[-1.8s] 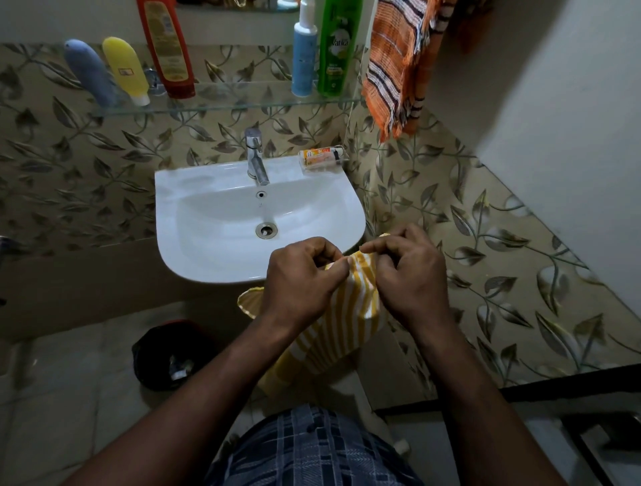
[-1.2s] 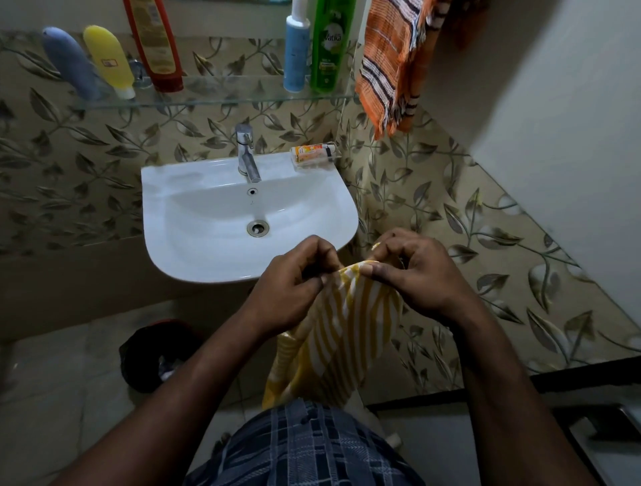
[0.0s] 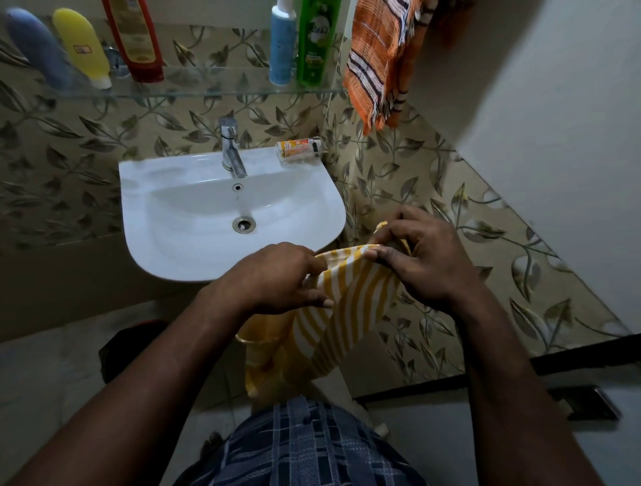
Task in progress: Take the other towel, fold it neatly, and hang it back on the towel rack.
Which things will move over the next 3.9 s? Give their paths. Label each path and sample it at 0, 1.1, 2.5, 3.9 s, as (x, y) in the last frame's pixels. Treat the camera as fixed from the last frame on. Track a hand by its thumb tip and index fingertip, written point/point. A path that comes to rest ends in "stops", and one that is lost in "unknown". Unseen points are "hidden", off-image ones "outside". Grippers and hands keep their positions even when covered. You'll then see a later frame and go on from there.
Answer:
yellow and white striped towel: (325, 323) (337, 314) (341, 312) (321, 297)
left hand: (334, 300)/(315, 284) (339, 268)/(342, 256) (349, 294)/(326, 302) (304, 241)/(285, 259)
right hand: (369, 251)/(371, 248) (345, 250)/(350, 247) (352, 233)/(358, 230) (362, 222)/(369, 219)

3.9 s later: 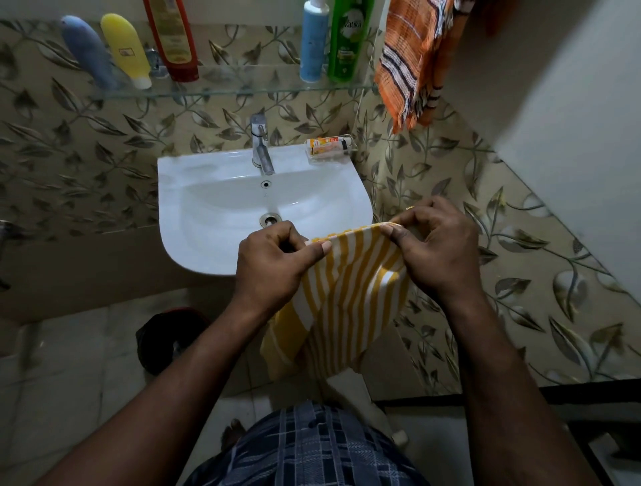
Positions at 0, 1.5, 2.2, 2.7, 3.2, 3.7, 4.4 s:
yellow and white striped towel: (339, 301) (334, 315) (351, 309) (333, 304) (363, 282) (371, 281) (373, 264)
left hand: (324, 243)/(303, 260) (328, 264)/(349, 247) (350, 314)/(337, 288) (280, 314)/(279, 300) (246, 312)/(245, 306) (309, 285)/(286, 285) (306, 324)/(305, 308)
right hand: (385, 225)/(394, 222) (362, 236)/(363, 234) (367, 238)/(369, 232) (401, 221)/(411, 216) (441, 198)/(452, 195) (440, 188)/(450, 188) (433, 161)/(442, 160)

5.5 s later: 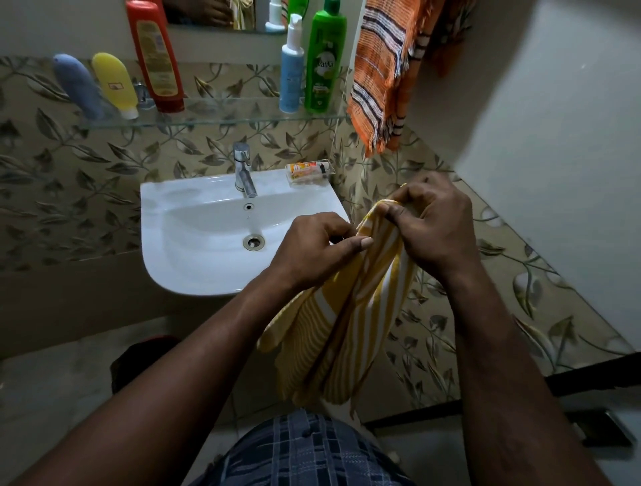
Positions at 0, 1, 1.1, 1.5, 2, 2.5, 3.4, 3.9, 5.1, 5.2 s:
yellow and white striped towel: (346, 306) (342, 303) (338, 304) (315, 340) (316, 333) (339, 309) (328, 304) (328, 297) (328, 313) (330, 310)
left hand: (367, 238)/(357, 245) (334, 234)/(336, 247) (336, 236)/(339, 246) (337, 255)/(340, 256) (308, 280)/(312, 273) (337, 279)/(332, 267) (309, 243)/(295, 260) (307, 242)/(298, 231) (325, 259)/(329, 255) (333, 270)/(331, 263)
right hand: (385, 203)/(390, 201) (374, 219)/(383, 214) (373, 222)/(381, 215) (346, 260)/(347, 232) (344, 264)/(351, 268) (366, 242)/(367, 243) (381, 230)/(386, 232) (378, 227)/(385, 227) (356, 230)/(361, 227) (360, 227)/(364, 225)

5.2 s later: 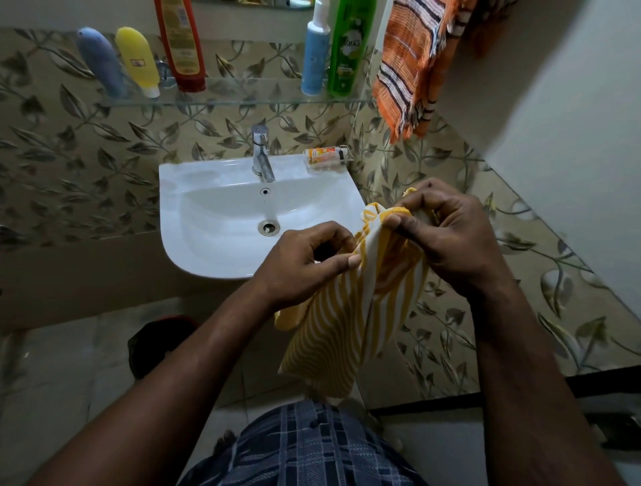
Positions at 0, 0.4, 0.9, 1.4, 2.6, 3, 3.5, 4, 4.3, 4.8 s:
yellow and white striped towel: (353, 299) (365, 288) (364, 289) (352, 289) (352, 314) (378, 294) (387, 277) (359, 287) (356, 296) (347, 294)
left hand: (357, 259)/(354, 251) (322, 253)/(341, 241) (349, 241)/(345, 250) (330, 225)/(317, 229) (338, 260)/(342, 242) (318, 251)/(320, 242) (315, 253)/(304, 250) (299, 239)/(316, 224) (293, 239)/(310, 229) (299, 242)/(296, 239)
right hand: (388, 216)/(392, 214) (403, 214)/(409, 211) (411, 203)/(417, 198) (417, 215)/(425, 213) (388, 244)/(398, 245) (431, 220)/(439, 225) (441, 209)/(448, 214) (425, 207)/(432, 216) (421, 208)/(427, 214) (410, 212)/(415, 222)

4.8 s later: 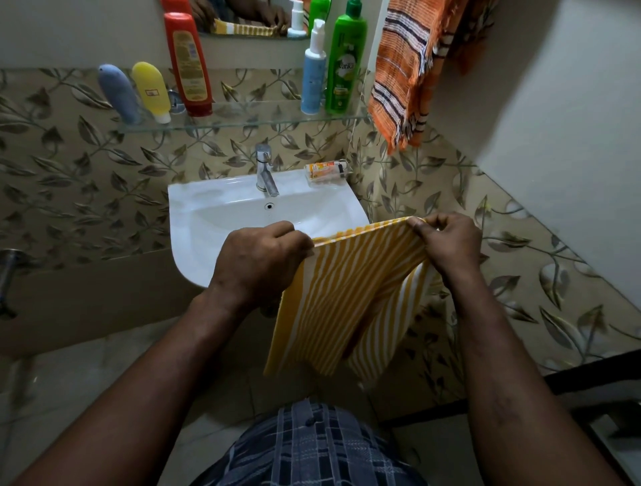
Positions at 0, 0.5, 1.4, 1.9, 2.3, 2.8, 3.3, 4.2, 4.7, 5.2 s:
yellow and white striped towel: (356, 296) (361, 291) (387, 341) (410, 376) (399, 377) (355, 447) outside outside outside outside
left hand: (308, 247)/(305, 244) (296, 289)/(281, 290) (357, 302)/(333, 319) (347, 328)/(331, 314) (345, 288)/(343, 314) (398, 323)/(388, 326) (370, 395)/(397, 366) (398, 395)/(396, 385) (390, 396)/(389, 385) (424, 396)/(393, 381)
right hand: (410, 216)/(415, 225) (388, 202)/(396, 211) (423, 225)/(440, 243) (439, 233)/(451, 244) (447, 223)/(451, 228) (418, 333)/(407, 317) (415, 378)/(398, 359) (411, 389)/(412, 373) (404, 401)/(411, 386) (424, 396)/(426, 372)

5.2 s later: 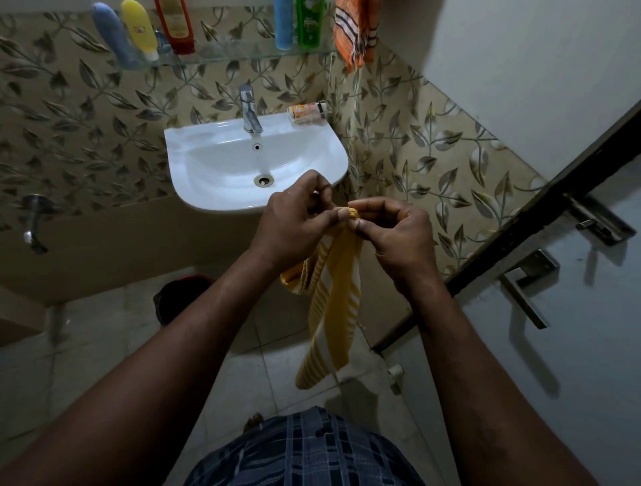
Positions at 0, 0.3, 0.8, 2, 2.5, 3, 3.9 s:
yellow and white striped towel: (329, 296) (336, 283) (352, 259) (311, 263) (328, 268) (340, 261) (331, 250)
left hand: (347, 212)/(325, 204) (328, 251)/(330, 238) (288, 265)/(285, 268) (252, 190)/(242, 195) (258, 207)/(250, 206) (260, 204)/(255, 195) (237, 149)/(240, 160)
right hand: (351, 221)/(354, 206) (386, 199)/(389, 184) (424, 171)/(430, 153) (427, 218)/(426, 206) (441, 213)/(440, 197) (448, 209)/(453, 192) (475, 184)/(481, 167)

